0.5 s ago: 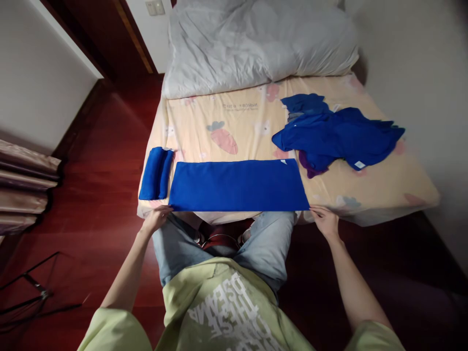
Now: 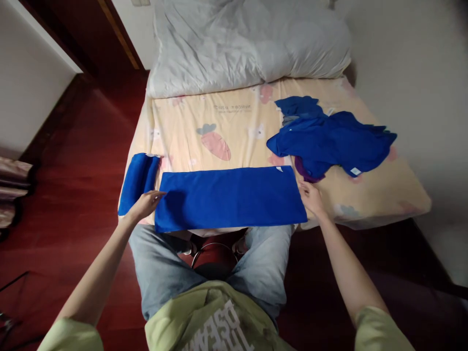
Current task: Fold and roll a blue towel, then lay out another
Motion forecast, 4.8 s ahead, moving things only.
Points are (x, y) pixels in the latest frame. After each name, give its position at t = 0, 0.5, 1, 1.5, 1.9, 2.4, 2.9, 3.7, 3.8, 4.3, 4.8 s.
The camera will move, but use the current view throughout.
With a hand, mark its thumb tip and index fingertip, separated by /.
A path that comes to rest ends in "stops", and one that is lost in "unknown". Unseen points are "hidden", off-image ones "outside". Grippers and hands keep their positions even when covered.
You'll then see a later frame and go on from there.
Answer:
blue towel: (230, 198) (231, 199) (231, 193) (228, 188) stops
left hand: (162, 197)/(167, 195) (168, 174)/(171, 173) (165, 164)/(166, 164) (170, 162)/(170, 158) (193, 172)/(186, 162) (190, 173)/(186, 163) (185, 172)/(179, 162) (173, 207)/(172, 194) (170, 213)/(170, 200) (165, 232)/(166, 217) (165, 233)/(166, 217)
right hand: (300, 188)/(296, 182) (288, 168)/(287, 168) (294, 160)/(293, 160) (288, 157)/(288, 154) (246, 170)/(248, 159) (301, 157)/(301, 150) (273, 165)/(276, 155) (294, 203)/(295, 190) (299, 207)/(300, 196) (300, 210)/(303, 211) unknown

